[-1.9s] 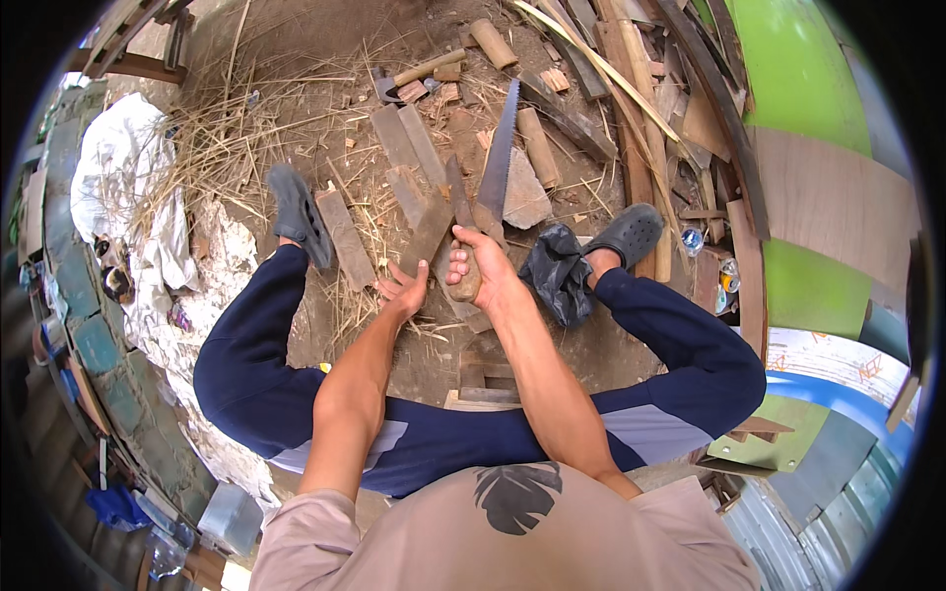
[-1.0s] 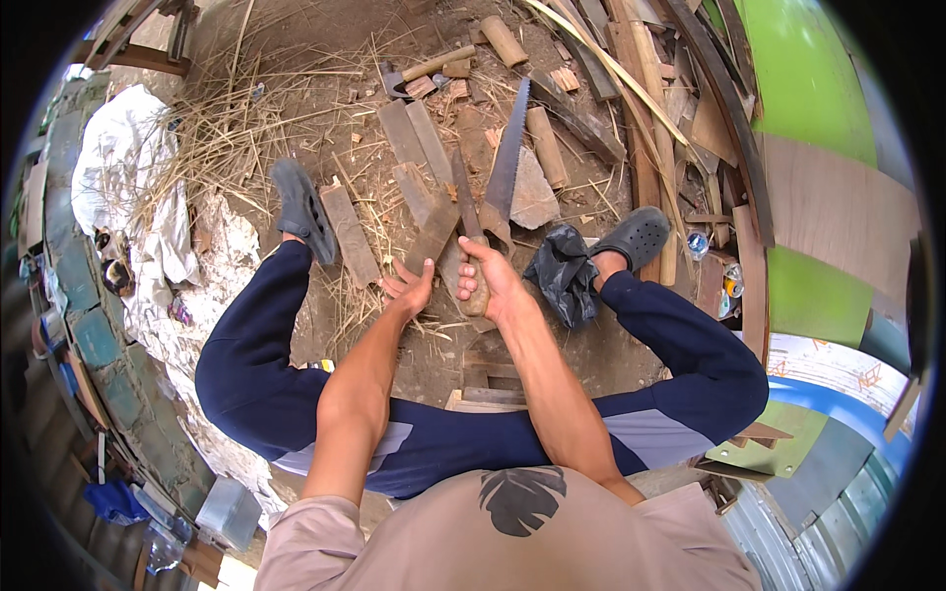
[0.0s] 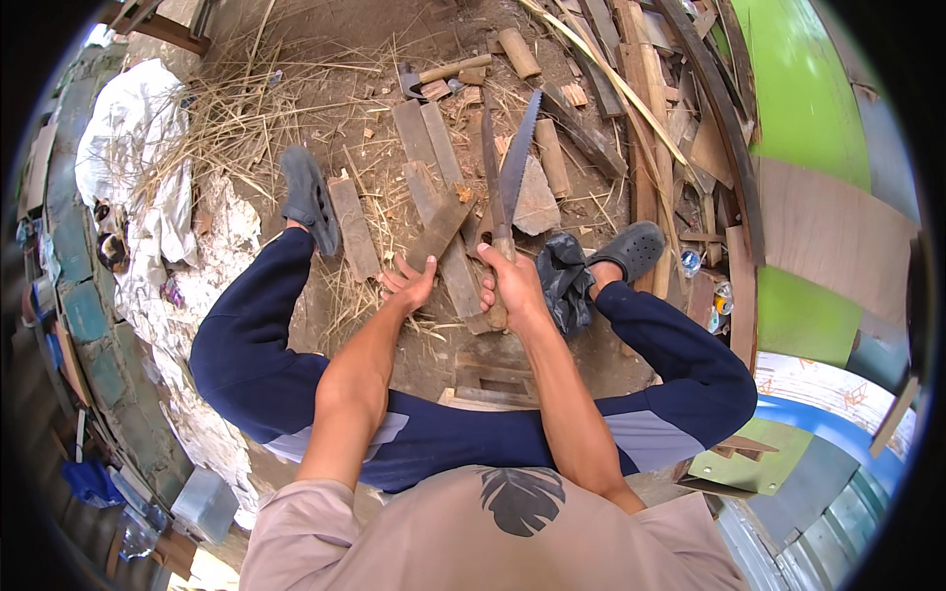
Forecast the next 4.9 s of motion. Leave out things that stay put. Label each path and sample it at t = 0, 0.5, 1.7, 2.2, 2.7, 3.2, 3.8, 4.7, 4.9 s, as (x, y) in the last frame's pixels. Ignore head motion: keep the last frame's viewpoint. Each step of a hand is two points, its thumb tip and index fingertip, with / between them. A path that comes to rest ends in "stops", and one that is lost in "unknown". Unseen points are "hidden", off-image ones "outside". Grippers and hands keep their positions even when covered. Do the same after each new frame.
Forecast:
machete with wooden handle: (495, 199) (476, 203) (613, 243) (602, 226) (609, 169) (620, 146) stops
hand saw with wooden handle: (511, 177) (511, 177) (511, 177) (511, 177) (511, 177) (511, 177) (510, 186) (614, 258) (582, 252)
long brown wooden plank: (429, 247) (432, 246) (436, 247) (414, 261) (418, 265) (438, 227) (434, 238) (460, 224) (447, 213)
left hand: (435, 259)/(393, 257) (437, 256)/(397, 254) (459, 199)/(465, 182) (449, 180)/(447, 179) (452, 185)/(435, 161) (450, 239)/(426, 206) (443, 260)/(413, 227) (458, 238)/(437, 216) (452, 236)/(425, 215)
right hand: (483, 249)/(485, 262) (479, 255)/(487, 268) (615, 278)/(635, 282) (589, 267)/(604, 266) (592, 223)/(607, 220) (617, 198)/(628, 193) (476, 264)/(485, 253) (619, 306)/(625, 302) (594, 312)/(594, 309)

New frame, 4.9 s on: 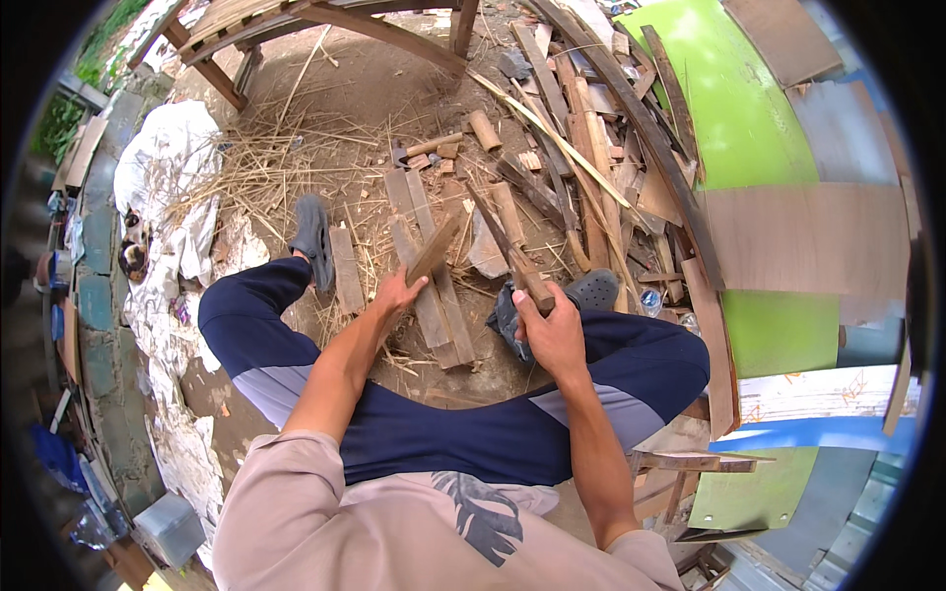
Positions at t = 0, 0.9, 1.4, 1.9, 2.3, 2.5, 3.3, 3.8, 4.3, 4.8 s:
hand saw with wooden handle: (501, 241) (508, 274) (470, 278) (465, 265) (472, 262) (453, 233) (491, 257) (476, 244) (451, 211) (456, 219)
long brown wooden plank: (423, 263) (401, 303) (445, 253) (449, 253) (446, 256) (448, 255) (440, 257) (445, 248) stops
left hand: (426, 280)/(405, 266) (426, 267)/(408, 246) (437, 245)/(426, 244) (439, 244)/(432, 243) (433, 246)/(427, 240) (438, 247)/(433, 240) (429, 249)/(426, 241) stops
right hand: (520, 294)/(526, 298) (508, 309)/(522, 307) (483, 329)/(495, 295) (481, 330)/(493, 299) (481, 329)/(487, 281) (463, 286)/(468, 250) (503, 346)/(507, 297) (477, 325)/(482, 275) (450, 272)/(459, 241) (454, 270)/(464, 234)

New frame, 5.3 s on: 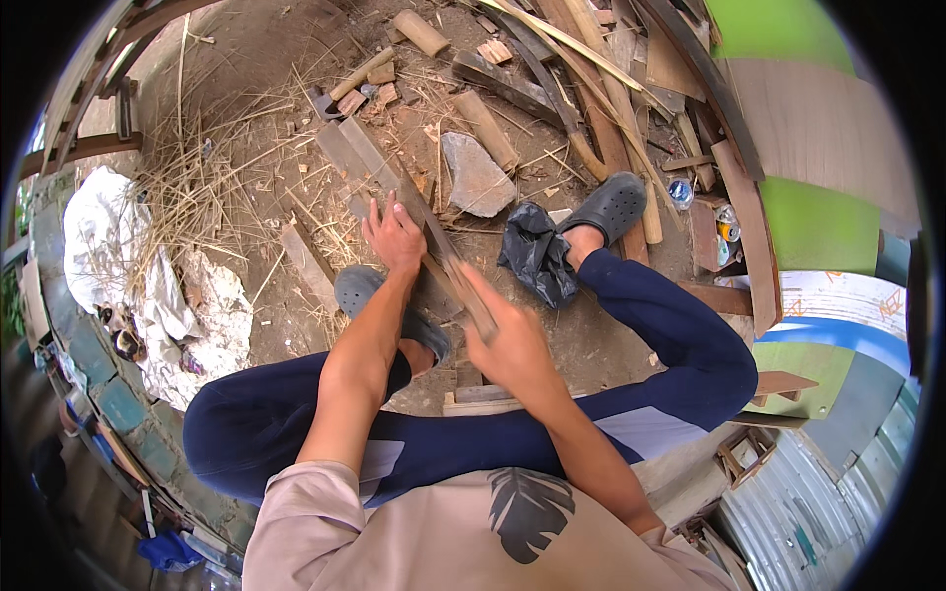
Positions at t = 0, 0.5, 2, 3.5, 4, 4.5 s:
hand saw with wooden handle: (445, 251) (472, 296) (448, 244) (465, 266) (469, 283) (439, 244)
long brown wooden plank: (423, 192) (417, 203) (424, 194) (413, 214) (427, 199) (415, 193)
left hand: (400, 204)/(394, 191) (400, 209)/(393, 195) (396, 205)/(392, 192) (429, 247)/(396, 223) (414, 197)/(406, 195) (410, 209)/(409, 208)
right hand: (478, 325)/(469, 267) (510, 383)/(507, 322) (479, 311)/(467, 260) (495, 319)/(484, 269) (503, 349)/(490, 293) (475, 342)/(466, 263)

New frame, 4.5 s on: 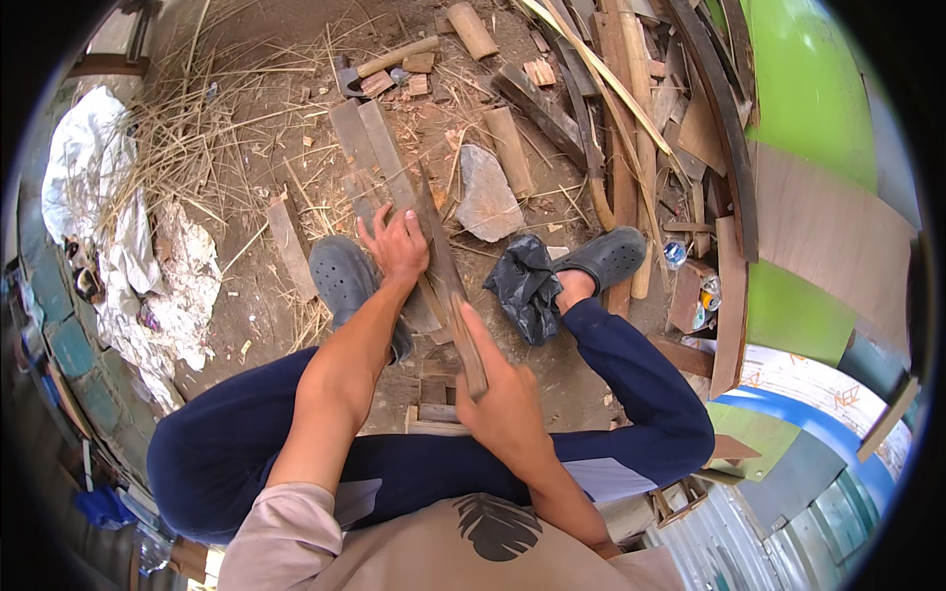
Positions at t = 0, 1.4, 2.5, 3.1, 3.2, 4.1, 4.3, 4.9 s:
hand saw with wooden handle: (446, 273) (435, 212) (448, 285) (430, 222) (445, 295) (452, 299) (439, 229) (434, 257)
long brown wooden plank: (418, 197) hidden (426, 195) (433, 193) (425, 195) (436, 195) (438, 192) (432, 196)
right hand: (463, 379)/(471, 301) (444, 301)/(455, 234) (451, 379)/(461, 309) (442, 312)/(446, 245) (463, 389)/(464, 324) (470, 390)/(472, 327) (456, 290)/(461, 233) (448, 336)/(451, 271)

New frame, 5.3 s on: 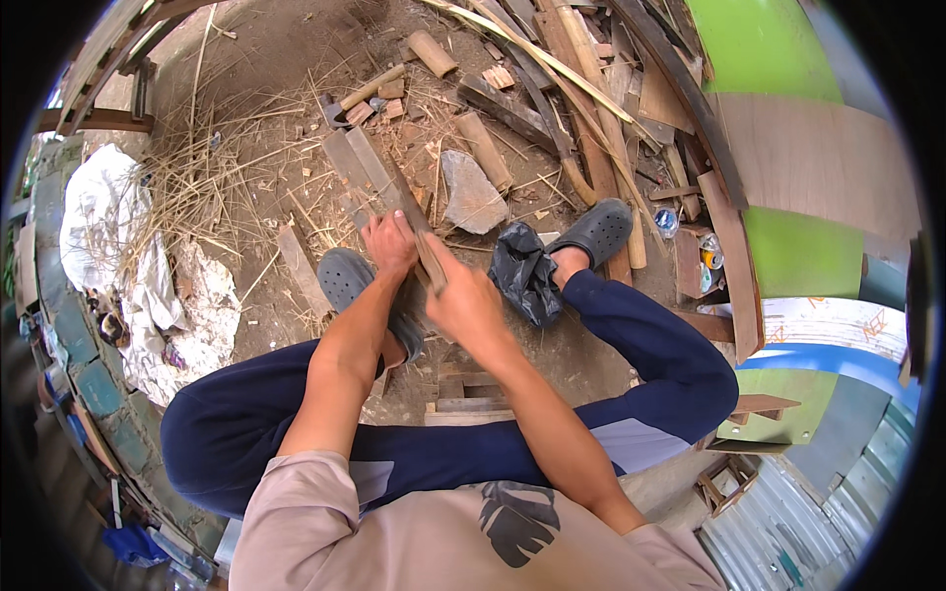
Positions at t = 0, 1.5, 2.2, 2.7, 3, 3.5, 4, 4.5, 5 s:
hand saw with wooden handle: (417, 222) (452, 284) (411, 216) (434, 262) (409, 200) (416, 227) (450, 285) (463, 304) (545, 295)
long brown wooden plank: (420, 201) (416, 201) (420, 199) (417, 200) (419, 195) (417, 200) (413, 201) (410, 199) (395, 237)
left hand: (400, 213)/(401, 217) (397, 211)/(396, 215) (398, 213)/(398, 216) (397, 212)/(396, 216) (399, 210)/(398, 213) (398, 216)/(398, 220) (394, 213)/(393, 218) (395, 208)/(387, 204) (411, 255)/(377, 234)
right hand: (437, 290)/(433, 231) (474, 365)/(474, 300) (432, 281)/(426, 224) (463, 340)/(453, 280) (434, 266)/(432, 213) (438, 296)/(432, 240) (469, 366)/(466, 301) (486, 399)/(486, 329) (549, 366)/(567, 318)

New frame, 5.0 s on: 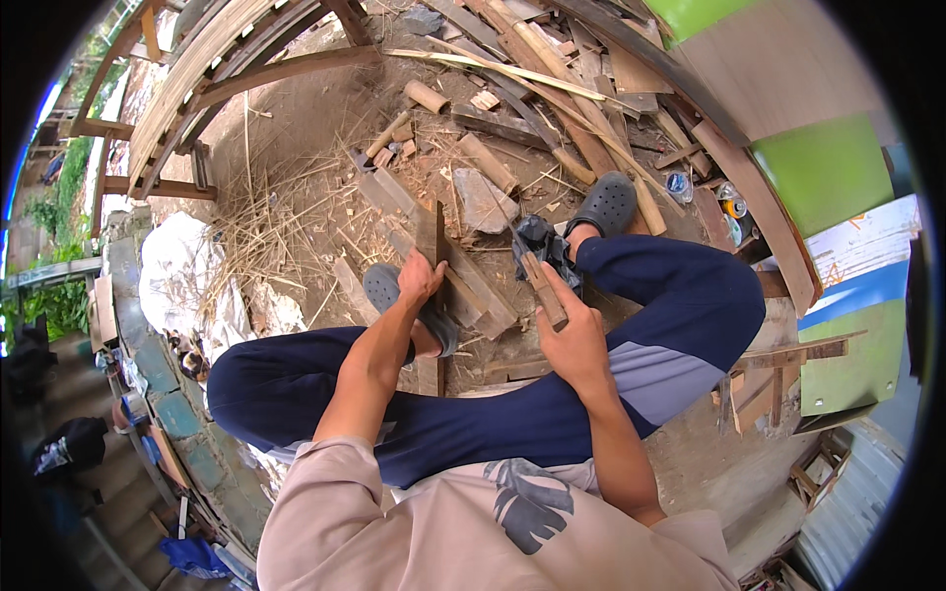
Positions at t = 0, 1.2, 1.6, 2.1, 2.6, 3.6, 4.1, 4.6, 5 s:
hand saw with wooden handle: (522, 248) (495, 248) (490, 246) (497, 270) (470, 264) (425, 224) (417, 221) (413, 207) (413, 217)
long brown wooden plank: (430, 254) (433, 208) (436, 257) (446, 254) (453, 226) (449, 222) (452, 211) (450, 208) (445, 205)
left hand: (446, 267)/(416, 255) (452, 194)/(445, 190) (443, 191)/(441, 189) (430, 202)/(431, 213) (434, 214)/(437, 228) (436, 217)/(438, 231) stops
right hand: (543, 314)/(549, 265) (529, 316)/(541, 279) (529, 315)/(536, 276) (519, 325)/(524, 284) (498, 321)/(496, 278) (431, 292)/(445, 234) (431, 288)/(427, 227) (421, 253)/(427, 210) (421, 263)/(429, 220)

